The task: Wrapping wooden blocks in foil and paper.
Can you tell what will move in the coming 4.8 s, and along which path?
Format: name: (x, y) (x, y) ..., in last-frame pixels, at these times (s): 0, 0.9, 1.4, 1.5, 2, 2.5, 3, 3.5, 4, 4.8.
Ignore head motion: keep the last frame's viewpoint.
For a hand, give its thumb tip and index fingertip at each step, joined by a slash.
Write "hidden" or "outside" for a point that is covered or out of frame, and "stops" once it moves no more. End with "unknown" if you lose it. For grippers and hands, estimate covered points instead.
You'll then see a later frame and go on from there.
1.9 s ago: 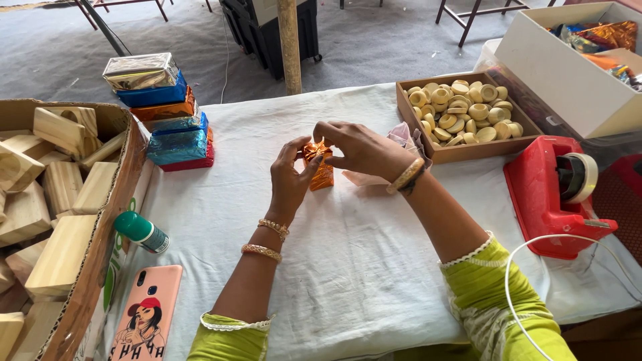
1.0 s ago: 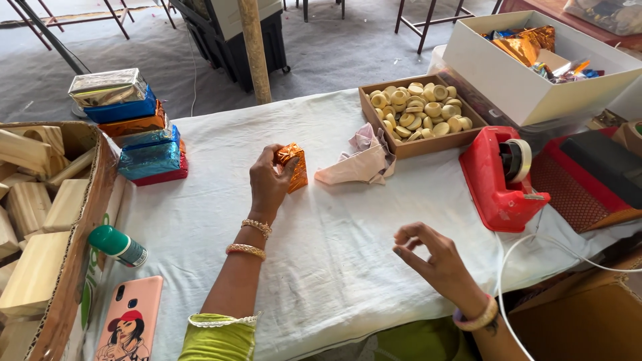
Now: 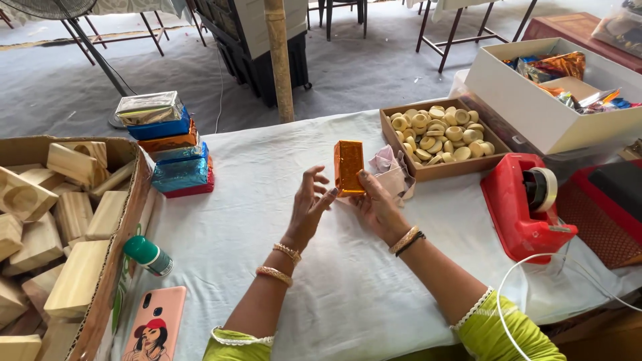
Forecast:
orange foil-wrapped block: (349, 167) (312, 163) (198, 153) (188, 153) (173, 158) (174, 160) (174, 160) (182, 168) (182, 167) (254, 181)
left hand: (339, 190)/(327, 167) (283, 174)/(298, 175) (317, 193)/(317, 195) (317, 200)/(317, 197) (317, 196)/(317, 193) (323, 203)/(315, 188) (219, 160)/(186, 155) (203, 174)/(174, 160) (194, 185)/(172, 159) (265, 200)/(250, 171)
right hand: (365, 173)/(352, 171) (346, 165)/(339, 167) (224, 147)/(233, 145) (215, 148)/(225, 144) (195, 155)/(209, 154) (275, 145)/(281, 143) (335, 179)/(341, 176) (336, 181)/(342, 179) (335, 180)/(340, 179) (321, 170)/(320, 169)

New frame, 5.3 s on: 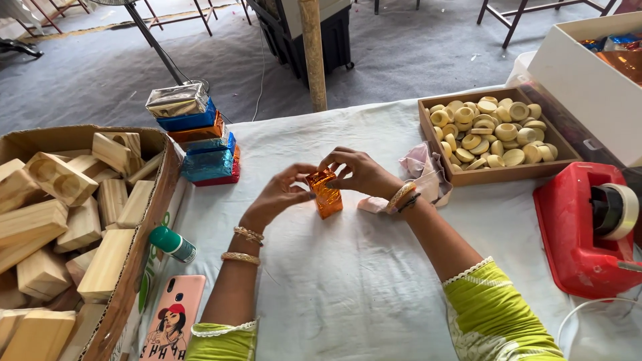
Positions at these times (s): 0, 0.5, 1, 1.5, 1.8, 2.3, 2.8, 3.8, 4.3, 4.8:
left hand: (317, 198)/(319, 171) (314, 187)/(313, 183) stops
right hand: (327, 185)/(320, 171) (324, 185)/(322, 174) (329, 184)/(329, 172) (508, 230)/(522, 223) (633, 266)/outside (621, 239)/(627, 243) (621, 240)/(631, 242) (610, 269)/outside (543, 270)/(542, 269) (321, 175)/(327, 177)

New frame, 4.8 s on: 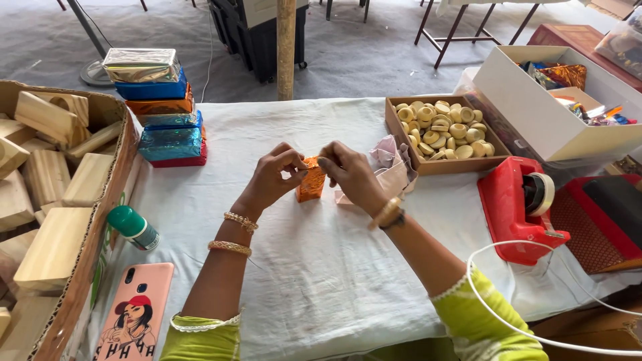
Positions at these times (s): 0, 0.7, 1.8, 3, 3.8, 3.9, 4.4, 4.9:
orange foil-wrapped block: (311, 179) (306, 179) (204, 129) stops
pale pink cloth: (389, 172) (389, 172) (389, 172) (389, 172) (376, 204) (376, 198) (380, 202) (376, 136)
wooden block box with swivel lid: outside outside outside outside outside outside outside (263, 121)
left hand: (305, 173)/(303, 168) (307, 171)/(302, 164) (221, 145)/(219, 126) (269, 165)/(246, 143) (186, 141)/(176, 137) (101, 159)/(91, 145) (5, 205)/outside (274, 107)/(262, 71)
right hand: (319, 159)/(323, 162) (306, 164)/(314, 157) (341, 149)/(333, 161) (332, 162)/(332, 166) (354, 184)/(350, 166) (363, 203)/(350, 178) (359, 201)/(358, 190) (359, 139)/(363, 122)

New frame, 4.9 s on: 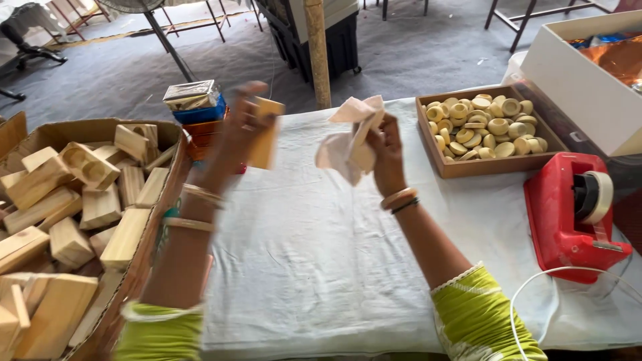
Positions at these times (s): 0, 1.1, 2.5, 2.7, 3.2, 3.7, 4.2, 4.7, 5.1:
pale pink cloth: (351, 138) (314, 189) (320, 172) (322, 174) (337, 172) (333, 172) (335, 180) (394, 154) (353, 185)
wooden block box with swivel lid: (259, 132) (298, 149) (297, 155) (298, 148) (316, 151) (317, 152) (329, 162) (356, 177) (316, 188)
left hand: (275, 118)/(263, 88) (314, 148)/(295, 136) (292, 149)/(305, 141) (297, 151)/(292, 135) (313, 157)/(321, 141) (315, 161)/(329, 140) (324, 162)/(337, 150) (356, 180)/(368, 163) (314, 162)/(318, 145)
right hand: (357, 140)/(363, 123) (315, 172)/(317, 162) (312, 186)/(309, 173) (314, 180)/(311, 164) (325, 170)/(325, 164) (333, 169)/(337, 156) (351, 160)/(347, 155) (355, 151)/(358, 138) (355, 154)/(358, 139)

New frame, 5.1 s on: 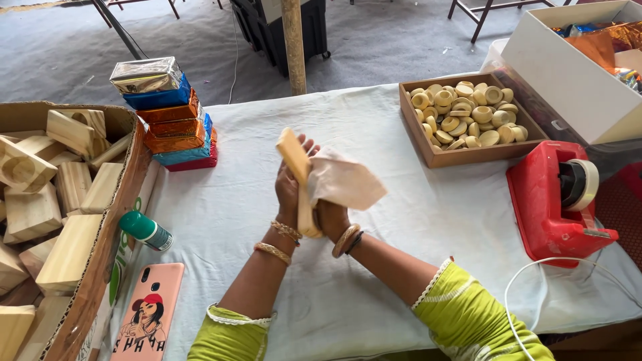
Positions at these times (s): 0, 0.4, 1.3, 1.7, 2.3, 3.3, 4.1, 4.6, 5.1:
pale pink cloth: (342, 182) (380, 143) (403, 149) (328, 191) (340, 187) (346, 177) (356, 181) (340, 180) (354, 181)
wooden block box with swivel lid: (302, 186) (348, 171) (337, 165) (303, 145) (297, 164) (299, 174) stops
small round wooden cup: hidden hidden hidden hidden hidden hidden (366, 121) (324, 151) (347, 163)
left hand: (299, 158)/(302, 139) (344, 170)/(351, 158) (328, 164)/(334, 153) (309, 162)/(297, 139) (299, 168)/(292, 153) (442, 125)/(448, 117) (375, 117)/(372, 111) (326, 155)/(325, 148) (354, 172)/(348, 153)
right hand: (344, 149)/(346, 132) (341, 143)/(342, 124) (387, 119)/(394, 115) (304, 174)/(323, 139) (331, 160)/(339, 154) (352, 158)/(354, 149) (374, 164)/(371, 145) (331, 152)/(325, 142) (363, 135)/(352, 148)

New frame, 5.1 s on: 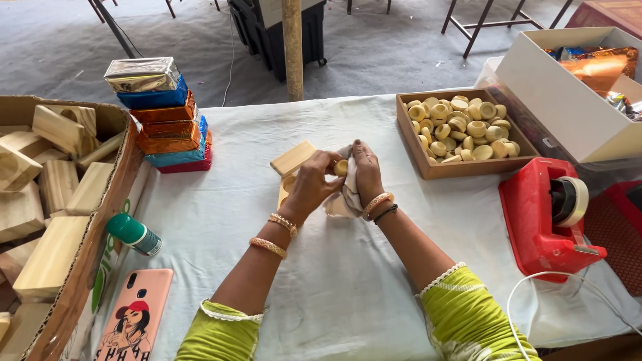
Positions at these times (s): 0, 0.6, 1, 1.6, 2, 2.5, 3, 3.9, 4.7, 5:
pale pink cloth: (347, 186) (355, 188) (345, 184) (371, 177) (370, 192) (361, 167) (361, 166) (351, 169) (361, 171) (352, 186)
small round wooden cup: (341, 167) (330, 166) (325, 151) (337, 198) stops
small round wooden cup: hidden hidden hidden hidden hidden hidden (450, 147) (337, 156) (335, 159) (346, 166)
left hand: (347, 177)/(342, 158) (341, 174)/(331, 160) (337, 158)/(326, 144) (341, 205)/(341, 189) (406, 159)/(409, 150) (467, 163)/(451, 153) (453, 150)/(459, 144) (332, 151)/(343, 140) (333, 155)/(338, 146) (349, 168)/(347, 156)
right hand: (357, 141)/(347, 154) (334, 160)/(334, 158) (338, 148)/(344, 151) (374, 136)/(384, 131) (359, 169)/(363, 157) (355, 156)/(363, 153) (355, 158)/(363, 153) (340, 157)/(344, 148) (355, 157)/(354, 147) (353, 147)/(352, 160)

